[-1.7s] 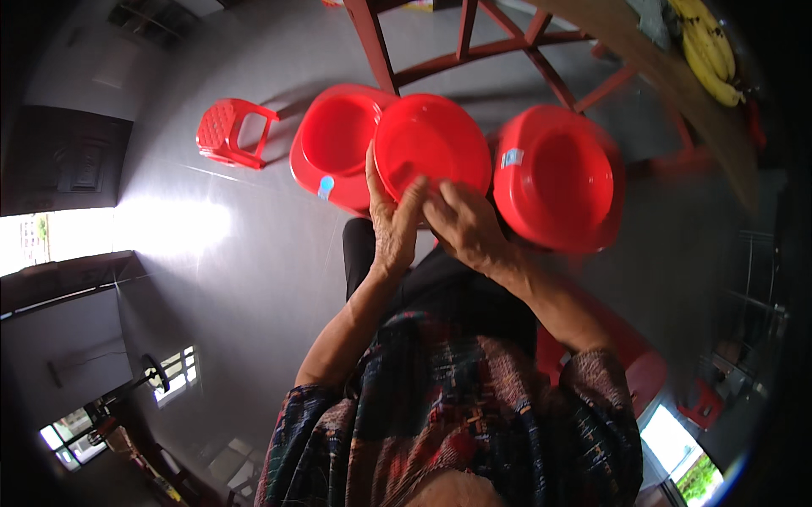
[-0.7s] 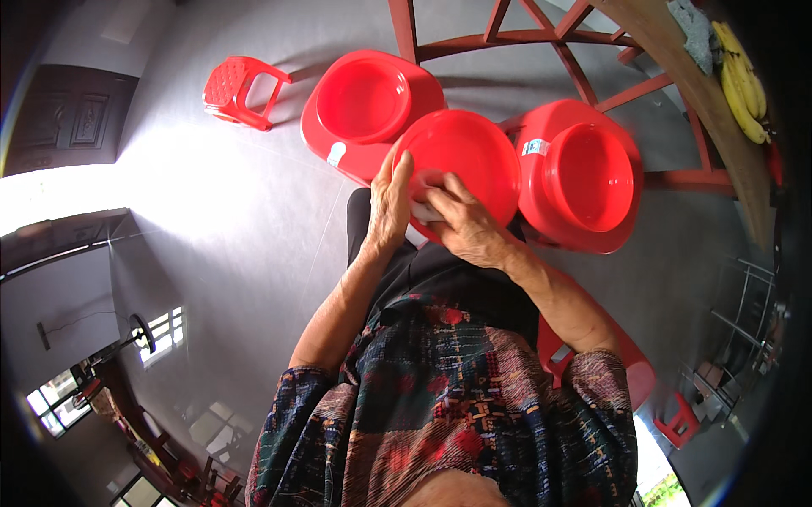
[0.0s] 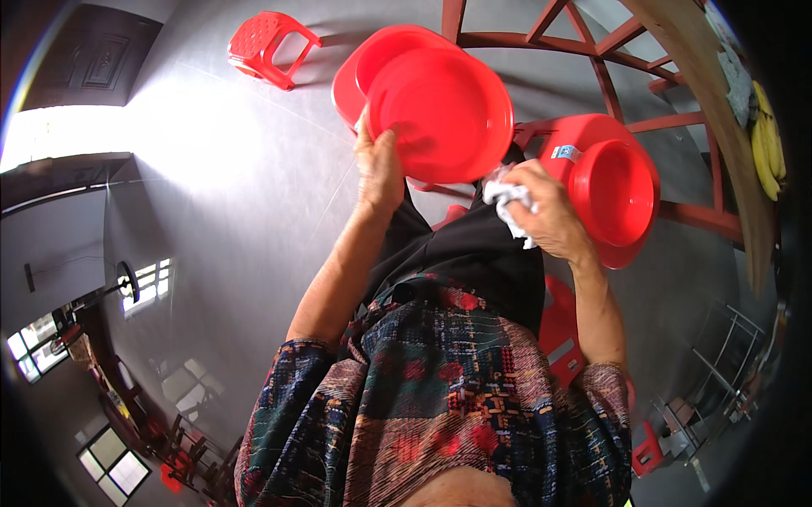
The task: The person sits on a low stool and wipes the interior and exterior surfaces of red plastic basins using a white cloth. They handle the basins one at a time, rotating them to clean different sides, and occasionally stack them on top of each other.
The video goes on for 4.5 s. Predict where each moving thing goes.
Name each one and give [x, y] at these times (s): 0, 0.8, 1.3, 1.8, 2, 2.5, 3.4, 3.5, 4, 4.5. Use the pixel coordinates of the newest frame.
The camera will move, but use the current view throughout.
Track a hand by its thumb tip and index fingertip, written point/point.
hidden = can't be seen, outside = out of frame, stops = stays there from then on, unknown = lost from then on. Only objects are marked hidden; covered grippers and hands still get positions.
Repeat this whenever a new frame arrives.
red plastic basin: [439, 115] [449, 143] [490, 208] [486, 178] [482, 141] [492, 156] [478, 158] [467, 147] [480, 144] [478, 146]
white cloth: [509, 203] [473, 147] [542, 152] [515, 134] [571, 117] [526, 112] [546, 146] [539, 155] [528, 125] [456, 149]
left hand: [396, 126]/[385, 94] [428, 167]/[446, 158] [461, 213]/[480, 197] [501, 221]/[494, 180] [487, 191]/[481, 166] [497, 224]/[491, 208] [457, 228]/[449, 152] [433, 198]/[431, 134] [473, 188]/[465, 134] [386, 136]/[443, 134]
right hand: [514, 199]/[510, 180] [479, 184]/[481, 150] [543, 159]/[535, 139] [534, 131]/[528, 113] [579, 123]/[585, 99] [534, 116]/[530, 100] [561, 118]/[542, 104] [554, 133]/[536, 112] [535, 124]/[537, 92] [448, 204]/[444, 176]

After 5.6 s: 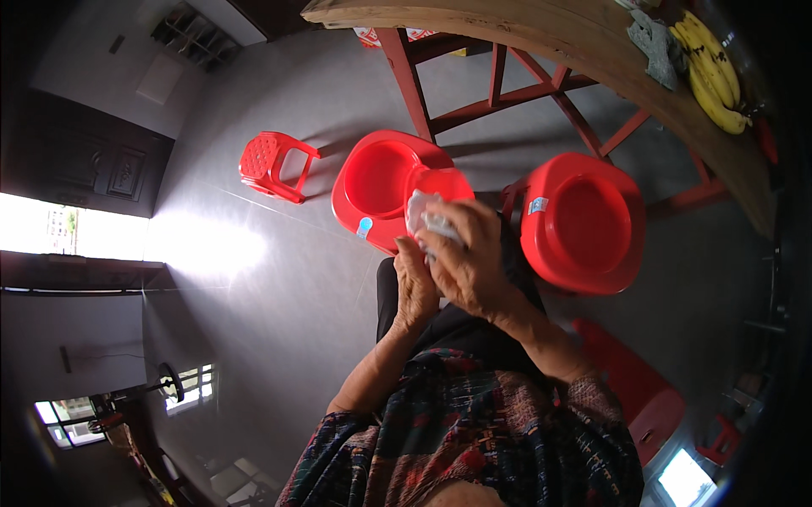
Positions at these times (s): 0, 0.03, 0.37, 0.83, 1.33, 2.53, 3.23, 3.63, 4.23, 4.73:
red plastic basin: [439, 215] [441, 218] [439, 231] [453, 225] [439, 220] [420, 205] [378, 177] stops
white cloth: [431, 221] [435, 218] [472, 215] [437, 249] [489, 233] [464, 254] [490, 279] [488, 294] [485, 293] [520, 324]
left hand: [399, 237]/[431, 224] [403, 240]/[433, 228] [414, 249]/[441, 245] [453, 261]/[455, 253] [430, 252]/[441, 255] [421, 221]/[439, 220] [417, 207]/[408, 201] [411, 202]/[405, 195] [419, 211]/[417, 188] [521, 215]/[516, 207]
right hand: [435, 253]/[426, 230] [436, 243]/[429, 220] [471, 198]/[468, 173] [448, 257]/[445, 229] [488, 221]/[470, 218] [480, 247]/[478, 214] [479, 280]/[466, 270] [484, 294]/[471, 284] [483, 293]/[469, 282] [529, 303]/[518, 304]

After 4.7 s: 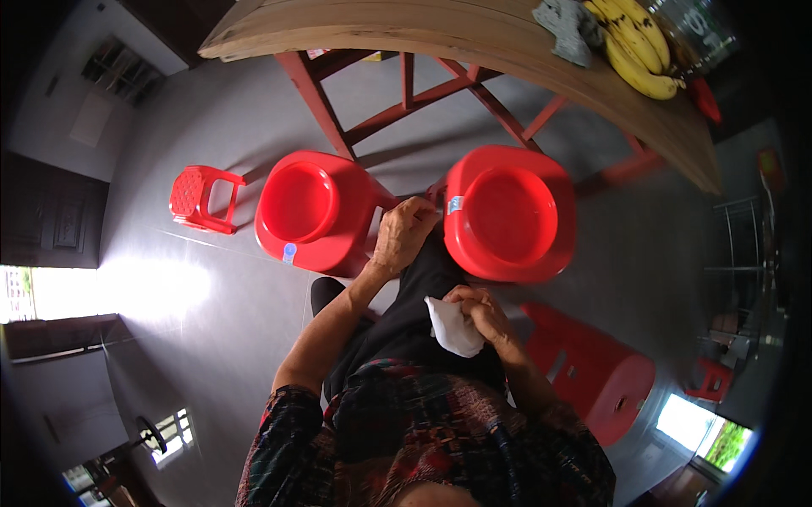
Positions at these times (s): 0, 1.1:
white cloth: [454, 326] [539, 274]
left hand: [436, 218]/[430, 211] [463, 218]/[456, 217]
right hand: [460, 304]/[447, 306] [545, 240]/[550, 240]

